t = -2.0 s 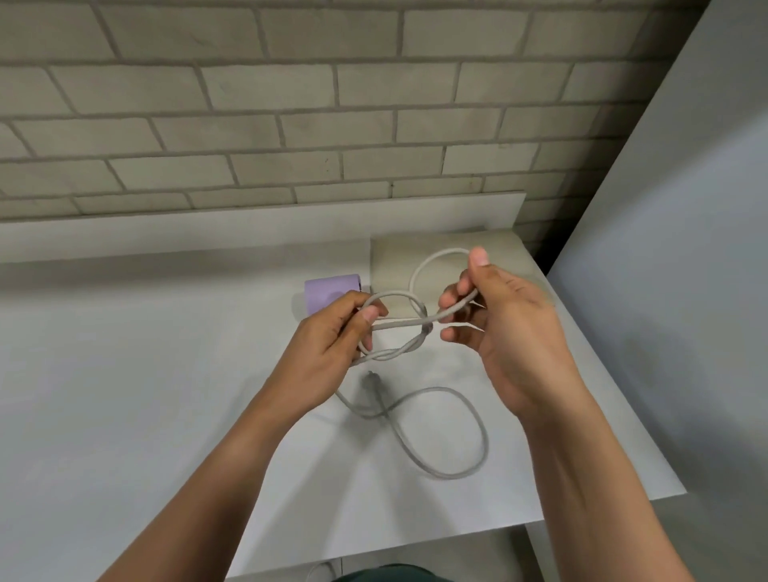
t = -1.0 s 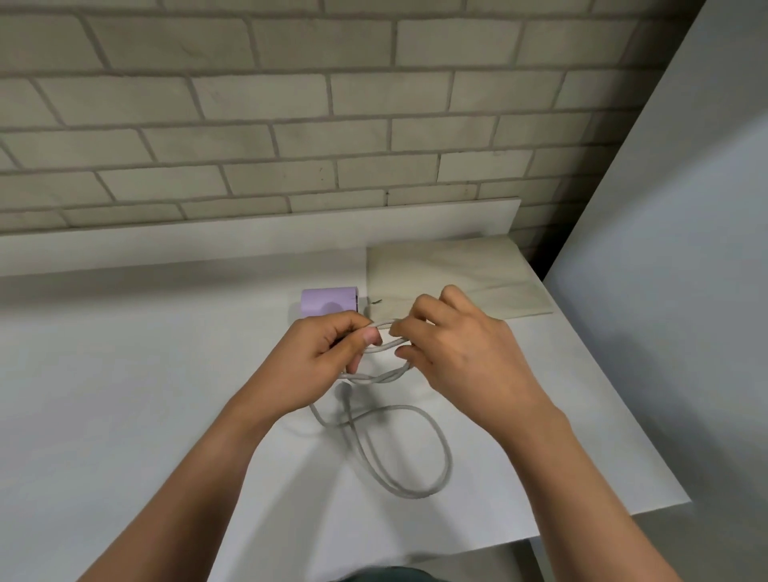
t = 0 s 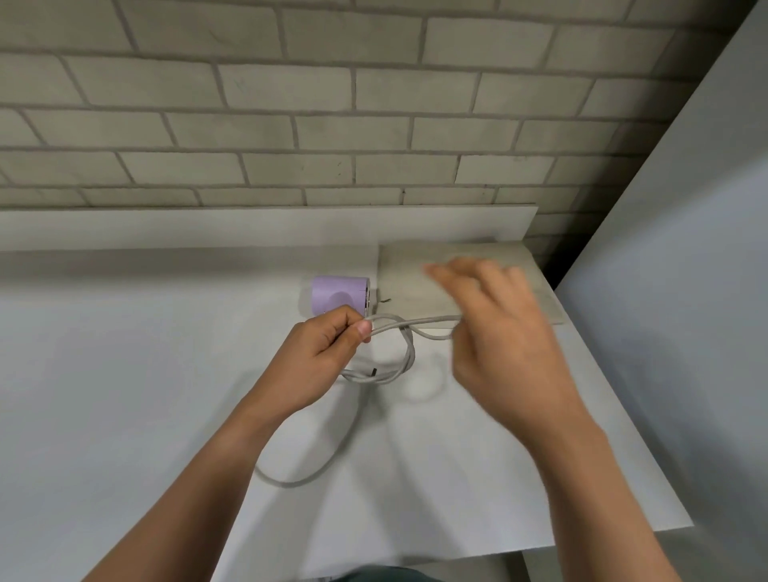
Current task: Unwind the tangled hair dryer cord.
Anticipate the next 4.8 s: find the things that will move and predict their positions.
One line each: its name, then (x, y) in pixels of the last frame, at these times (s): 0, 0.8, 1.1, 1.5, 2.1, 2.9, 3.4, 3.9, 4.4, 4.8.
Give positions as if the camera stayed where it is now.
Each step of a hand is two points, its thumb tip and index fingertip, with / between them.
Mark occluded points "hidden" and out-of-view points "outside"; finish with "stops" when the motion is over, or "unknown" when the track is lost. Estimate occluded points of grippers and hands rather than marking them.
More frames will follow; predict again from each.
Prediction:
grey power cord with plug: (386, 360) (373, 355) (372, 362) (358, 378) (384, 355) (366, 369) (397, 351) (392, 385) (413, 360) (405, 384)
left hand: (365, 321)/(366, 343) (332, 317)/(330, 347) (348, 323)/(355, 346) (348, 325)/(355, 352) (354, 327)/(368, 342) (334, 323)/(343, 354) (341, 320)/(352, 350) (361, 322)/(374, 351) (356, 328)/(378, 334) (358, 330)/(382, 341)
right hand: (475, 323)/(432, 267) (482, 281)/(479, 277) (437, 349)/(407, 306) (390, 333)/(385, 332) (475, 316)/(470, 288) (366, 333)/(372, 331) (468, 293)/(478, 294) (385, 330)/(381, 329) (464, 282)/(461, 277) (405, 333)/(397, 326)

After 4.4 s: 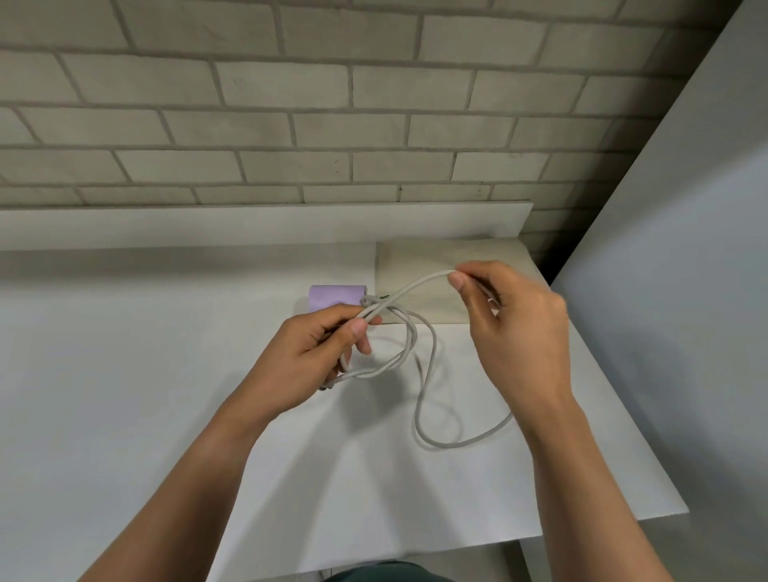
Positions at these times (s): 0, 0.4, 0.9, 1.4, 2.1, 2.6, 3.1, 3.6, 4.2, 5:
grey power cord with plug: (414, 350) (407, 374) (420, 378) (416, 383) (405, 399) (401, 388) (406, 373) (429, 364) (421, 390) (428, 409)
left hand: (358, 320)/(379, 326) (360, 321)/(384, 333) (352, 341)/(374, 335) (350, 351)/(359, 363) (359, 358)/(355, 375) (385, 365)/(387, 337) (399, 334)/(397, 327) (411, 357)/(401, 338) (410, 341)/(408, 353) (415, 357)/(411, 364)
right hand: (464, 272)/(461, 268) (407, 323)/(398, 317) (561, 286)/(549, 294) (506, 382)/(498, 389) (390, 362)/(394, 342) (423, 329)/(420, 343) (446, 330)/(428, 275) (520, 258)/(512, 258) (463, 344)/(428, 286) (493, 320)/(480, 255)

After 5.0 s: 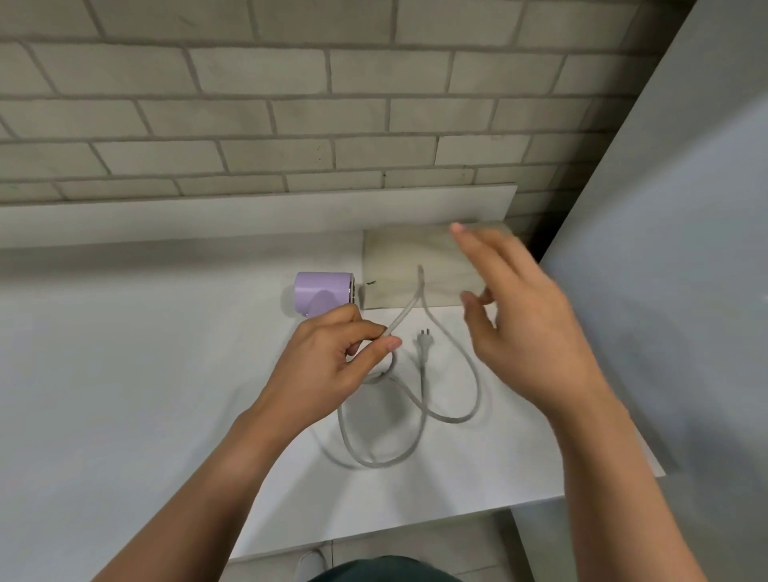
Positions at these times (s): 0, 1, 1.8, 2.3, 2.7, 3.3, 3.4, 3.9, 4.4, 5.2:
grey power cord with plug: (408, 384) (408, 369) (417, 372) (405, 378) (409, 393) (417, 381) (414, 382) (422, 364) (428, 339) (403, 335)
left hand: (394, 335)/(391, 342) (390, 327)/(388, 342) (397, 323)/(408, 334) (394, 334)/(401, 339) (397, 330)/(402, 355) (411, 316)/(387, 339) (412, 321)/(389, 340) (386, 327)/(393, 309) (375, 298)/(383, 308) (383, 289)/(390, 293)
right hand: (468, 296)/(453, 233) (498, 292)/(474, 239) (501, 271)/(486, 253) (479, 236)/(471, 229) (469, 282)/(445, 235) (462, 264)/(448, 250) (444, 285)/(429, 264) (484, 298)/(481, 298) (441, 393)/(453, 408) (429, 331)/(416, 327)

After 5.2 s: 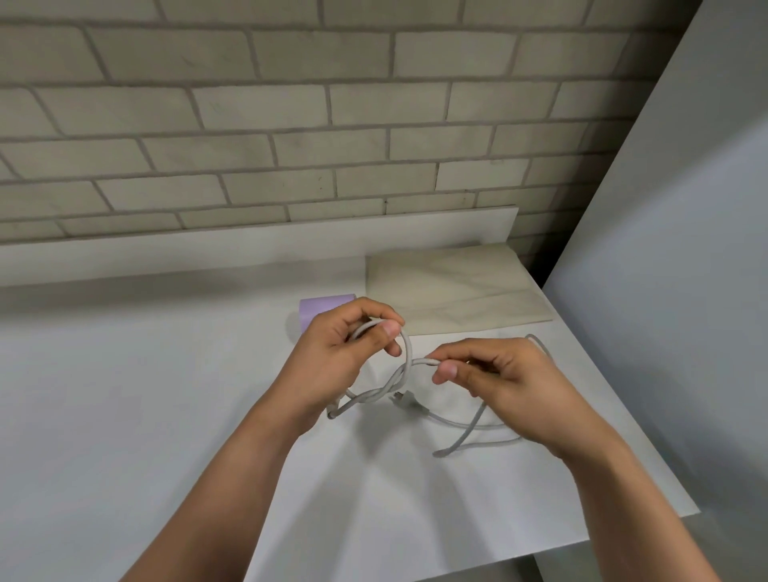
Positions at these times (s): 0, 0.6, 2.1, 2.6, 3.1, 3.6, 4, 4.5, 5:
grey power cord with plug: (414, 372) (416, 376) (427, 399) (444, 410) (432, 412) (409, 418) (421, 413) (413, 398) (403, 391)
left hand: (391, 323)/(398, 327) (406, 324)/(403, 343) (354, 316)/(366, 315) (390, 330)/(392, 323) (356, 340)/(372, 286) (291, 295)/(292, 305) (395, 371)/(395, 360) (327, 312)/(330, 272) (299, 256)/(305, 283)
right hand: (441, 366)/(428, 363) (417, 354)/(412, 343) (418, 370)/(402, 364) (415, 365)/(409, 356) (427, 384)/(415, 380) (448, 365)/(431, 362) (422, 364)/(405, 359) (429, 355)/(407, 355) (430, 348)/(417, 348)

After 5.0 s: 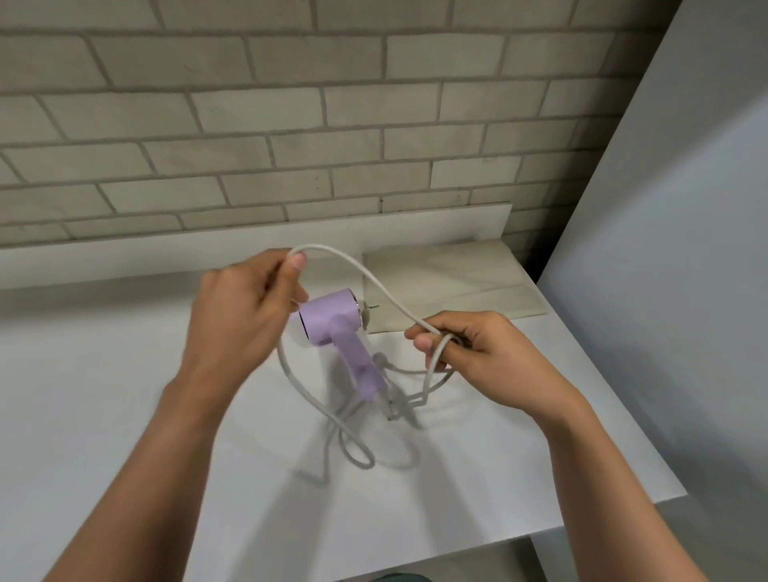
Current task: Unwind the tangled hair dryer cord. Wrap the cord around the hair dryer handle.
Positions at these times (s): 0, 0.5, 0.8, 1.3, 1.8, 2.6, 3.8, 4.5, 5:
purple hair dryer: (344, 334) (344, 334) (344, 334) (344, 334) (344, 334) (344, 334) (343, 291) (360, 295) hidden
grey power cord with plug: (396, 378) (400, 401) (383, 397) (385, 402) (372, 456) (371, 447) (415, 404) (406, 409) (395, 406)
left hand: (296, 251)/(302, 277) (395, 320)/(402, 320) (306, 274)/(316, 276) (360, 274)/(368, 279) (268, 341)/(284, 339) (298, 401)/(299, 382) (368, 350)/(388, 339) (394, 346)/(420, 315) (413, 379)/(422, 313)
right hand: (422, 337)/(409, 338) (408, 331)/(394, 332) (420, 315)/(416, 338) (416, 323)/(405, 330) (469, 318)/(447, 316) (441, 350)/(435, 331) (440, 336)/(457, 337) (463, 299)/(458, 306) (436, 318)/(450, 303)

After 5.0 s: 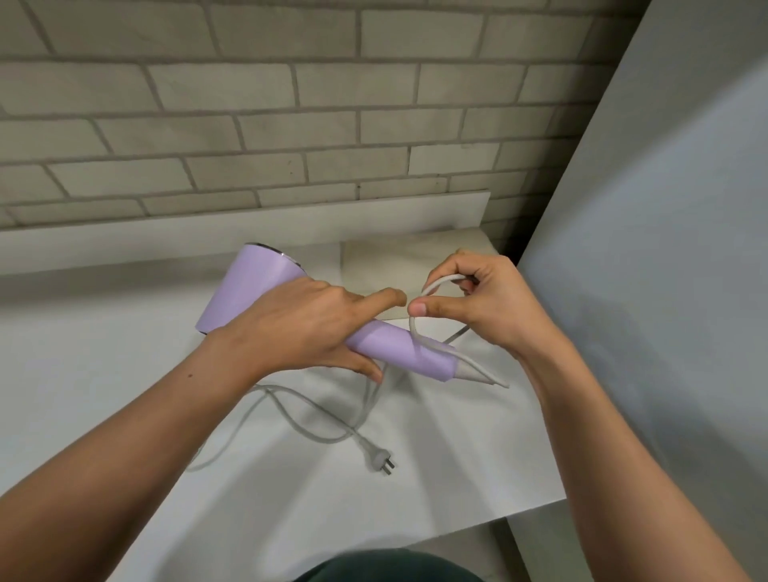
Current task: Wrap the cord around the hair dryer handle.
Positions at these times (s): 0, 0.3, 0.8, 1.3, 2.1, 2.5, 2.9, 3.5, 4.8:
purple hair dryer: (302, 312) hidden (247, 298) (244, 338) (266, 321) (238, 316) (242, 349) (263, 338) (236, 296)
grey power cord with plug: (370, 398) (366, 403) (373, 402) (366, 420) (376, 414) (374, 441) (380, 448) (393, 436) (347, 425)
left hand: (388, 371)/(397, 303) (393, 368)/(434, 303) (357, 317)/(388, 268) (334, 342)/(380, 316) (336, 338)/(393, 280) (321, 316)/(361, 270) (340, 328)/(392, 304) (346, 336)/(380, 318) (310, 297)/(353, 254)
right hand: (412, 308)/(426, 292) (407, 301)/(421, 289) (430, 324)/(413, 321) (387, 335)/(381, 344) (418, 342)/(396, 339) (407, 373)/(389, 360) (400, 322)/(390, 327) (390, 334)/(396, 317) (367, 347)/(354, 349)

